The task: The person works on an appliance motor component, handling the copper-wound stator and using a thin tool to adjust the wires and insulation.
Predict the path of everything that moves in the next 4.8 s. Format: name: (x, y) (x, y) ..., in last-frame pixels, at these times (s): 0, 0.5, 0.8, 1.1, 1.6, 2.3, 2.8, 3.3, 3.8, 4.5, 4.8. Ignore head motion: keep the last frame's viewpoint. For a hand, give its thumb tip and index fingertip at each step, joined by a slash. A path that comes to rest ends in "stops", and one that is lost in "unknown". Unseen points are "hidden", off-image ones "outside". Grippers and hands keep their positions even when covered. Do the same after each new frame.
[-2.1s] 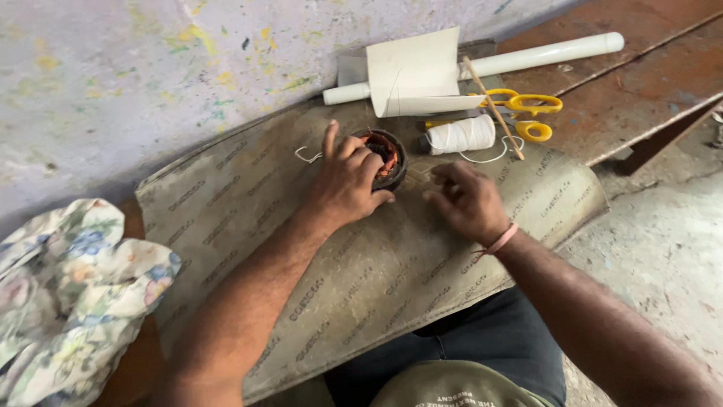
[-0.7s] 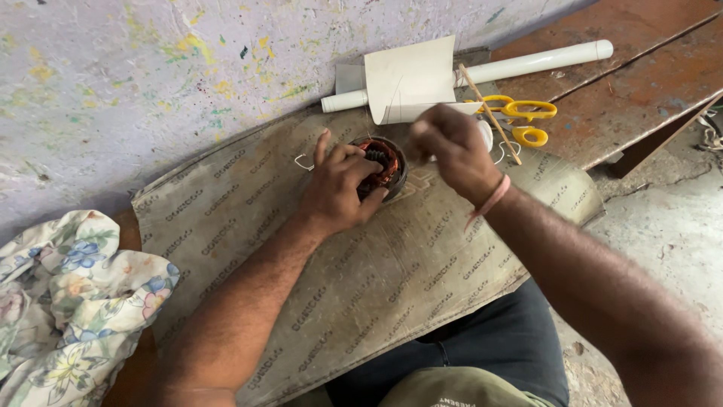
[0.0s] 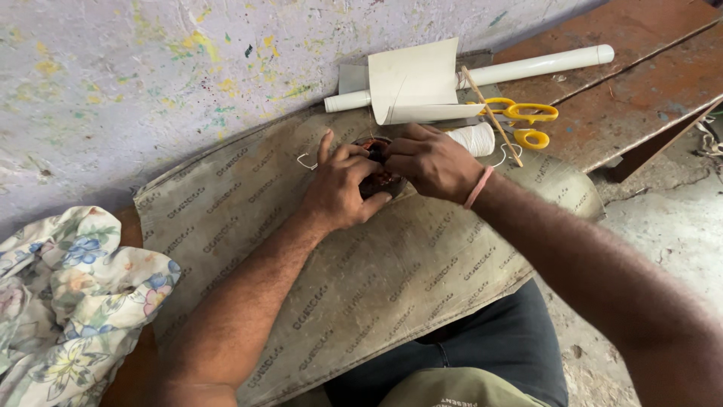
left hand: (385, 198)/(378, 171) (387, 202)/(379, 141) (391, 204)/(382, 136) (387, 209)/(384, 134) (315, 147)/(306, 107) (338, 160)/(353, 144) (373, 185)/(373, 173) (360, 167)/(355, 166) (373, 167)/(365, 163) (367, 196)/(357, 201) (355, 190)/(348, 189)
right hand: (403, 172)/(393, 167) (401, 172)/(388, 167) (403, 172)/(392, 171) (398, 183)/(385, 169) (409, 183)/(402, 180) (396, 180)/(394, 171) (435, 154)/(435, 151) (448, 177)/(451, 168) (440, 183)/(444, 172) stops

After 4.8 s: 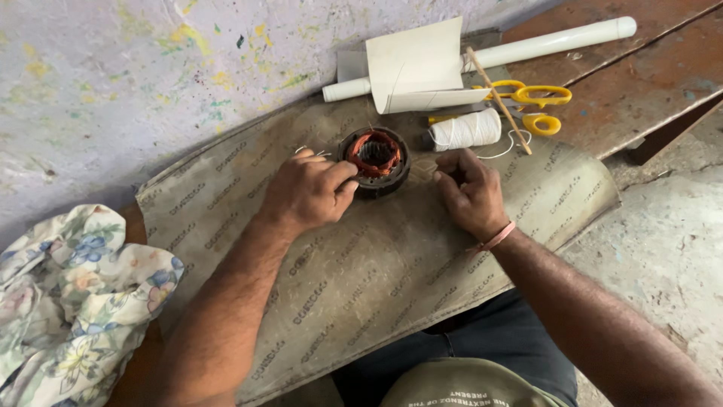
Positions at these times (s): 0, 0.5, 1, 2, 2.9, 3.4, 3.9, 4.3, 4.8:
left hand: (354, 180)/(346, 180) (351, 180)/(355, 176) (346, 180)/(357, 173) (372, 183)/(363, 189) (331, 119)/(331, 114) (334, 136)/(333, 106) (304, 123)/(282, 98) (302, 120)/(297, 105) (304, 121)/(303, 111)
right hand: (442, 173)/(445, 162) (441, 174)/(445, 162) (441, 175)/(444, 164) (433, 181)/(437, 168) (420, 231)/(428, 226) (406, 215)/(410, 171) (433, 134)/(427, 127) (417, 145)/(414, 146) (421, 122)/(430, 120)

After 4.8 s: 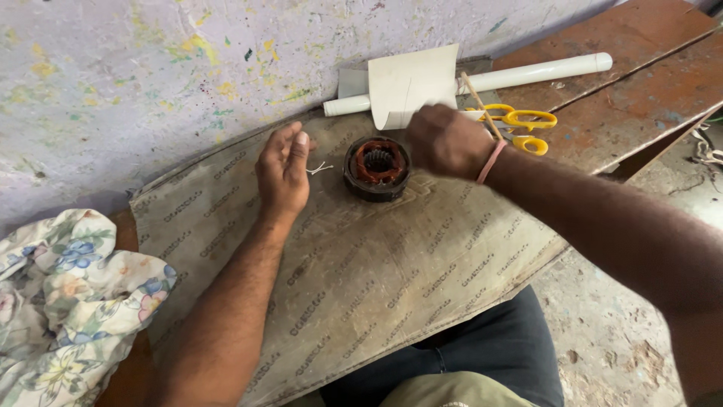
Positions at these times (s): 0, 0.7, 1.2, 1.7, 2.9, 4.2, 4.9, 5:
thin wooden stick: (487, 116) (523, 105) (538, 113) (479, 86) (462, 78) stops
left hand: (302, 136)/(300, 126) (305, 135)/(302, 124) (315, 141)/(309, 130) (315, 141)/(310, 132) (312, 141)/(309, 133) (379, 202)/(376, 167) (373, 199)/(365, 148) (372, 197)/(365, 146)
right hand: (413, 141)/(422, 139) (530, 61)/(533, 64) (455, 153)/(454, 155) (432, 119)/(433, 127) (427, 115)/(424, 127) (409, 165)/(402, 161) (398, 175)/(409, 166) (397, 175)/(407, 165)

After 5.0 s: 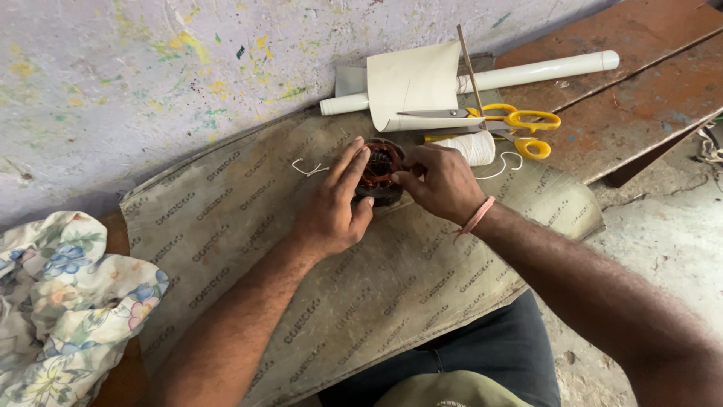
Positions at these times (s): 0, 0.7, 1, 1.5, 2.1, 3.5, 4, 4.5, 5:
left hand: (370, 201)/(364, 147) (364, 198)/(359, 151) (361, 199)/(361, 150) (359, 197)/(359, 149) (353, 191)/(363, 153) (354, 191)/(364, 165) (352, 190)/(363, 168) (350, 188)/(362, 169) (345, 181)/(356, 164)
right hand: (397, 178)/(407, 168) (409, 174)/(404, 169) (406, 174)/(393, 167) (404, 173)/(406, 156) (421, 171)/(413, 167) (410, 168)/(400, 163) (389, 166)/(384, 151) (390, 142)/(393, 134) (434, 128)/(439, 127)

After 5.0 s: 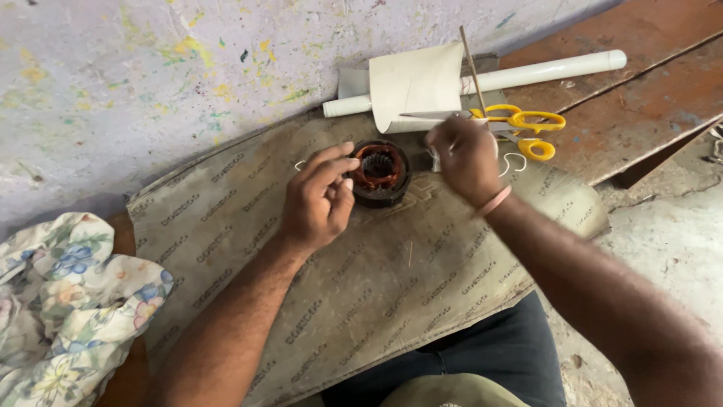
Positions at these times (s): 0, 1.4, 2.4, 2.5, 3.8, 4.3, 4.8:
left hand: (345, 181)/(355, 164) (342, 185)/(352, 177) (353, 190)/(361, 179) (373, 206)/(377, 189) (319, 159)/(320, 154) (301, 143)/(297, 133) (329, 154)/(337, 128)
right hand: (433, 128)/(438, 127) (421, 179)/(419, 168) (412, 176)/(427, 166) (423, 177)/(430, 165) (402, 187)/(407, 181) (578, 159)/(558, 158) (392, 235)/(406, 189)

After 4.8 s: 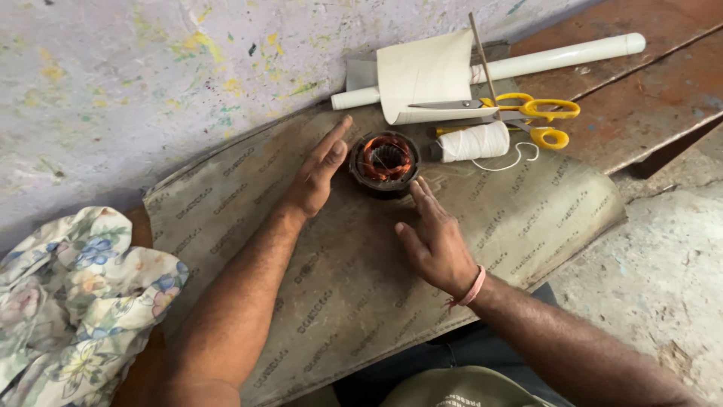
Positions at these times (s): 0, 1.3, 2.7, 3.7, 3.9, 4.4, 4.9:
thin wooden stick: (485, 68) (485, 68) (485, 68) (485, 68) (485, 68) (564, 71) (535, 162)
left hand: (337, 145)/(346, 120) (311, 137)/(324, 143) (366, 148)/(361, 148) (402, 199)/(393, 199) (401, 196)/(385, 190) (372, 184)/(376, 156) (378, 198)/(391, 142)
right hand: (401, 226)/(415, 180) (416, 141)/(413, 139) (444, 168)/(442, 185) (496, 149)/(498, 154) (530, 91)/(537, 93) (566, 36)/(565, 45) (466, 171)/(464, 170)

